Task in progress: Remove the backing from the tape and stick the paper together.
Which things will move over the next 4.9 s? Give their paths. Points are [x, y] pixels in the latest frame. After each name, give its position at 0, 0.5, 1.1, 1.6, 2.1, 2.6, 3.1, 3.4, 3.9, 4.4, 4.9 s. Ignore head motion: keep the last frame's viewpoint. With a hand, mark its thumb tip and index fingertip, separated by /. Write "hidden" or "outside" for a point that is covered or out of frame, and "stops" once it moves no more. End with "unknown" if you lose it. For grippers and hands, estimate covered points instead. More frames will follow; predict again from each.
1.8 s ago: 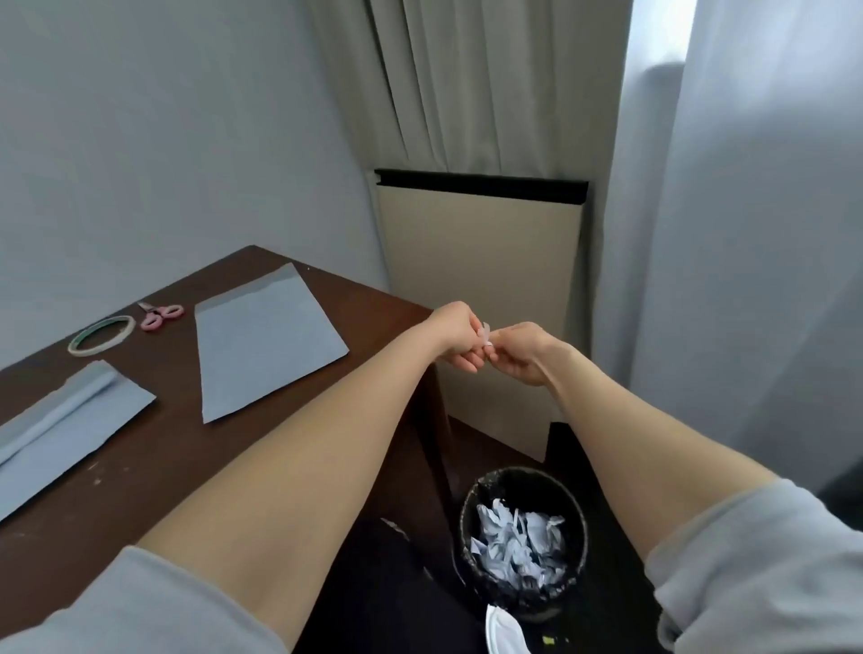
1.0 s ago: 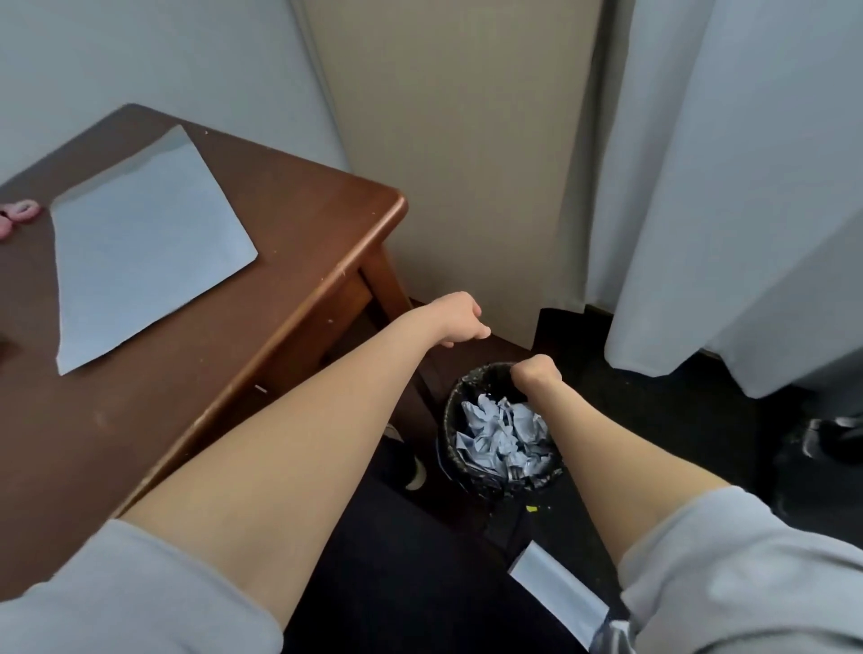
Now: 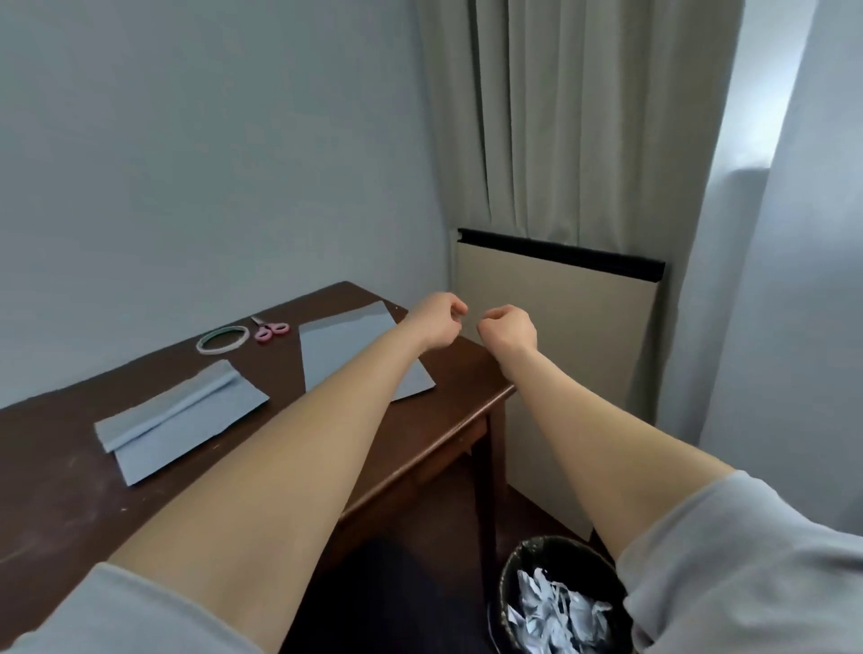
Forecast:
pale gray paper sheet: [182, 419] [182, 419] [205, 418] [250, 396] [255, 394] [249, 396] [249, 394] [243, 385] [240, 382] [234, 389] [236, 388]
left hand: [454, 320]/[464, 310] [246, 350]/[256, 337] [112, 418]/[119, 420] [167, 385]/[164, 387] [157, 373]/[141, 367] [153, 384]/[148, 383] [159, 379]/[158, 375] [152, 369]/[147, 364] [123, 364]/[135, 368] [130, 371]/[143, 372] [124, 386]/[139, 386]
right hand: [486, 324]/[480, 315] [303, 332]/[292, 327] [218, 400]/[251, 370] [302, 357]/[304, 349] [289, 338]/[294, 350] [268, 347]/[273, 350] [269, 343]/[280, 339] [273, 337]/[268, 338] [260, 344]/[276, 340] [256, 311]/[258, 353] [238, 326]/[242, 329]

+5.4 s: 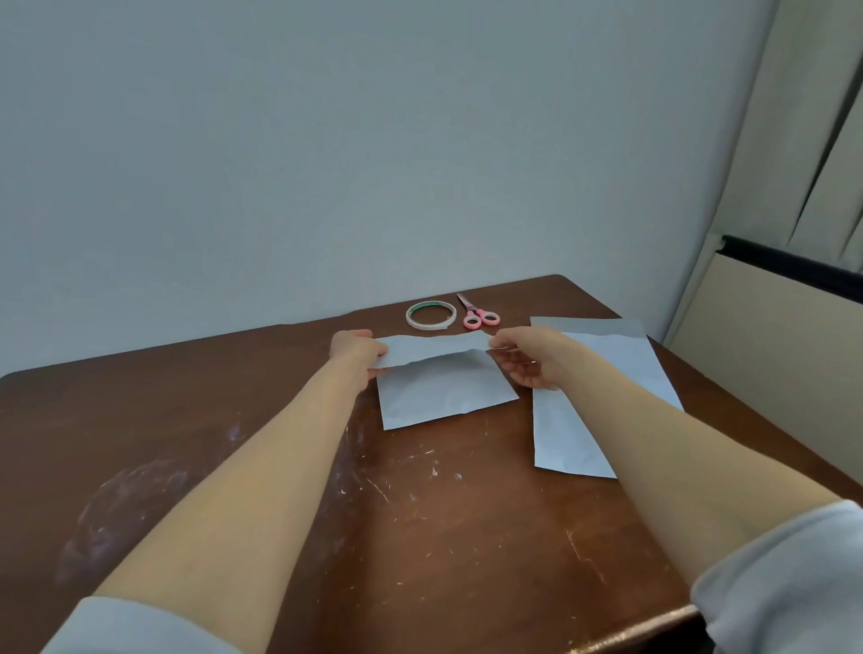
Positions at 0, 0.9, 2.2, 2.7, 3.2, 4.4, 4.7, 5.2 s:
left hand: [385, 356]/[373, 338] [387, 383]/[375, 373] [398, 383]/[379, 378] [391, 393]/[379, 383] [392, 392]/[371, 381] [388, 396]/[373, 390] stops
right hand: [489, 348]/[492, 354] [491, 366]/[502, 364] [501, 375]/[512, 372] [498, 377]/[510, 369] [501, 380]/[517, 376] [501, 375]/[516, 376] stops

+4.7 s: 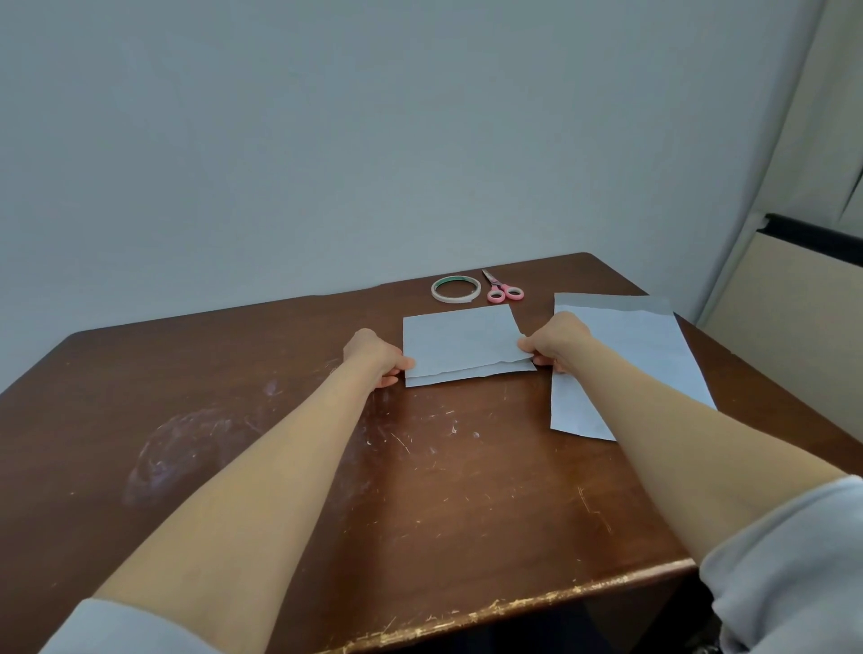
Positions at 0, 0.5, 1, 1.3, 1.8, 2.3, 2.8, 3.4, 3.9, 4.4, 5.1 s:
left hand: [411, 362]/[397, 356] [412, 366]/[397, 356] [412, 369]/[396, 357] [409, 369]/[391, 354] [471, 365]/[469, 327] [477, 382]/[470, 341] [470, 393]/[454, 355] [460, 386]/[448, 348] [447, 339]/[448, 314] [454, 335]/[440, 317] [420, 394]/[417, 353]
right hand: [526, 344]/[538, 345] [528, 347]/[538, 350] [528, 358]/[539, 355] [541, 357]/[549, 357] [506, 340]/[488, 332] [516, 352]/[495, 349] [473, 388]/[470, 355] [463, 386]/[463, 349] [467, 338]/[466, 313] [462, 332]/[480, 313] [438, 386]/[431, 346]

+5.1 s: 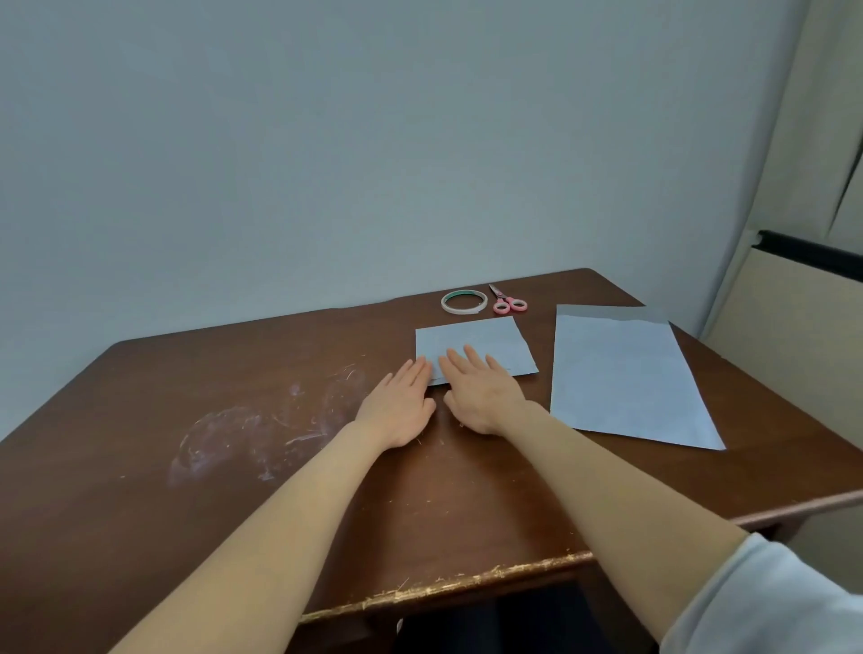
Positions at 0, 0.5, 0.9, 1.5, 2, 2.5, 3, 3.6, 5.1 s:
left hand: [430, 393]/[428, 357] [432, 393]/[434, 367] [432, 394]/[434, 368] [430, 388]/[431, 352] [442, 397]/[437, 368] [431, 389]/[424, 354] [442, 399]/[438, 370] [444, 402]/[441, 373] [411, 358]/[397, 352]
right hand: [447, 386]/[440, 350] [446, 397]/[463, 363] [470, 392]/[508, 363] [449, 379]/[438, 345] [469, 397]/[484, 365] [487, 376]/[507, 355] [463, 395]/[474, 366] [499, 388]/[524, 375] [490, 351]/[509, 332]

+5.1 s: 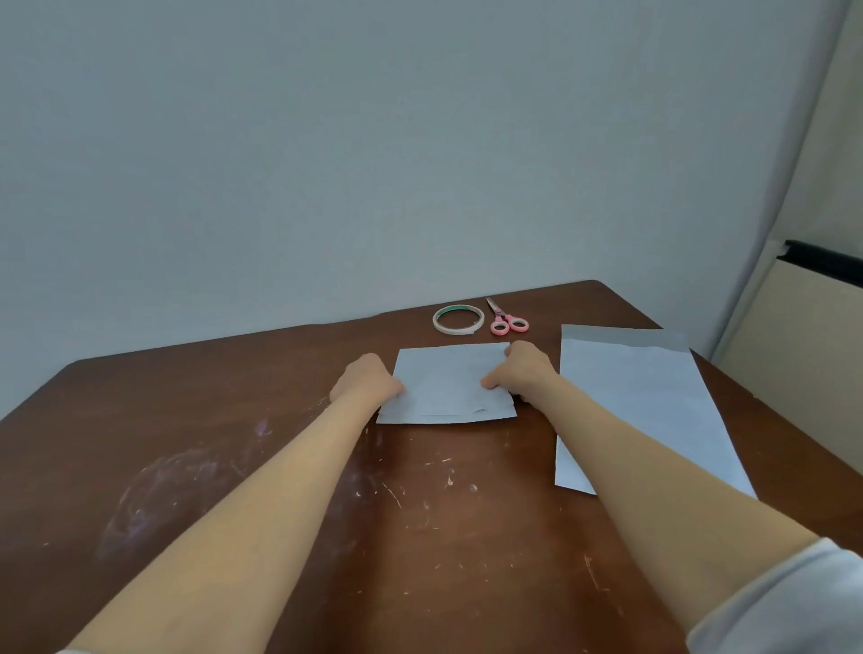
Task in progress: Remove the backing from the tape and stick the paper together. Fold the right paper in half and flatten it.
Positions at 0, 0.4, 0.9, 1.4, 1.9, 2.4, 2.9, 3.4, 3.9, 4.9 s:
pale gray paper sheet: [449, 384] [339, 370] [257, 358] stops
pale gray paper sheet: [642, 407] [642, 407] [642, 407] [642, 407] [614, 408] [583, 398] [549, 379] [540, 379] [538, 389] [543, 400]
left hand: [394, 389]/[379, 381] [342, 362]/[352, 342] [283, 364]/[284, 345] [368, 351]/[360, 321] [590, 394]/[564, 383] [563, 378]/[536, 368] [512, 355]/[504, 357] [497, 359]/[485, 359] [513, 356]/[485, 333] [476, 361]/[490, 354]
right hand: [484, 382]/[507, 357] [386, 366]/[375, 350] [317, 361]/[313, 367] [389, 341]/[393, 314] [647, 395]/[668, 360] [625, 375]/[663, 356] [598, 334]/[608, 338] [613, 338]/[610, 352] [600, 356]/[607, 357] [621, 372]/[603, 364]

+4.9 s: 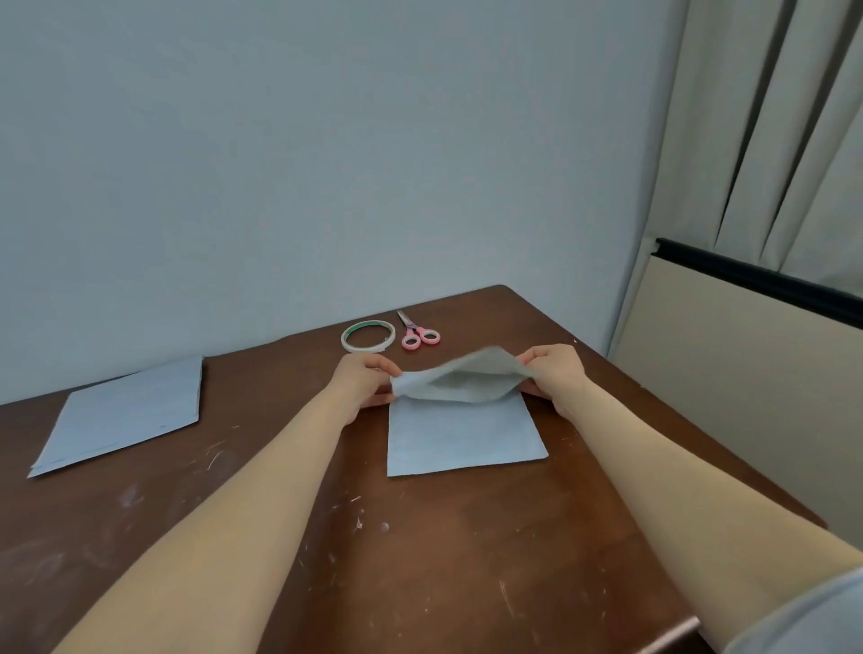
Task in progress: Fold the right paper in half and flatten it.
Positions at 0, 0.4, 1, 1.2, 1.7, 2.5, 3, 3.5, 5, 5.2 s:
left hand: [387, 383]/[400, 375] [410, 370]/[389, 366] [401, 372]/[382, 365] [407, 392]/[386, 374] [397, 432]/[381, 397] [393, 425]/[364, 398] [391, 427]/[364, 398] [393, 428]/[366, 399] [423, 383]/[400, 356] [444, 400]/[443, 367]
right hand: [530, 377]/[512, 372] [504, 355]/[505, 355] [502, 364]/[514, 349] [504, 380]/[509, 375] [511, 419]/[509, 411] [516, 418]/[513, 415] [518, 416]/[515, 413] [520, 419]/[516, 415] [474, 379]/[492, 348] [456, 401]/[457, 370]

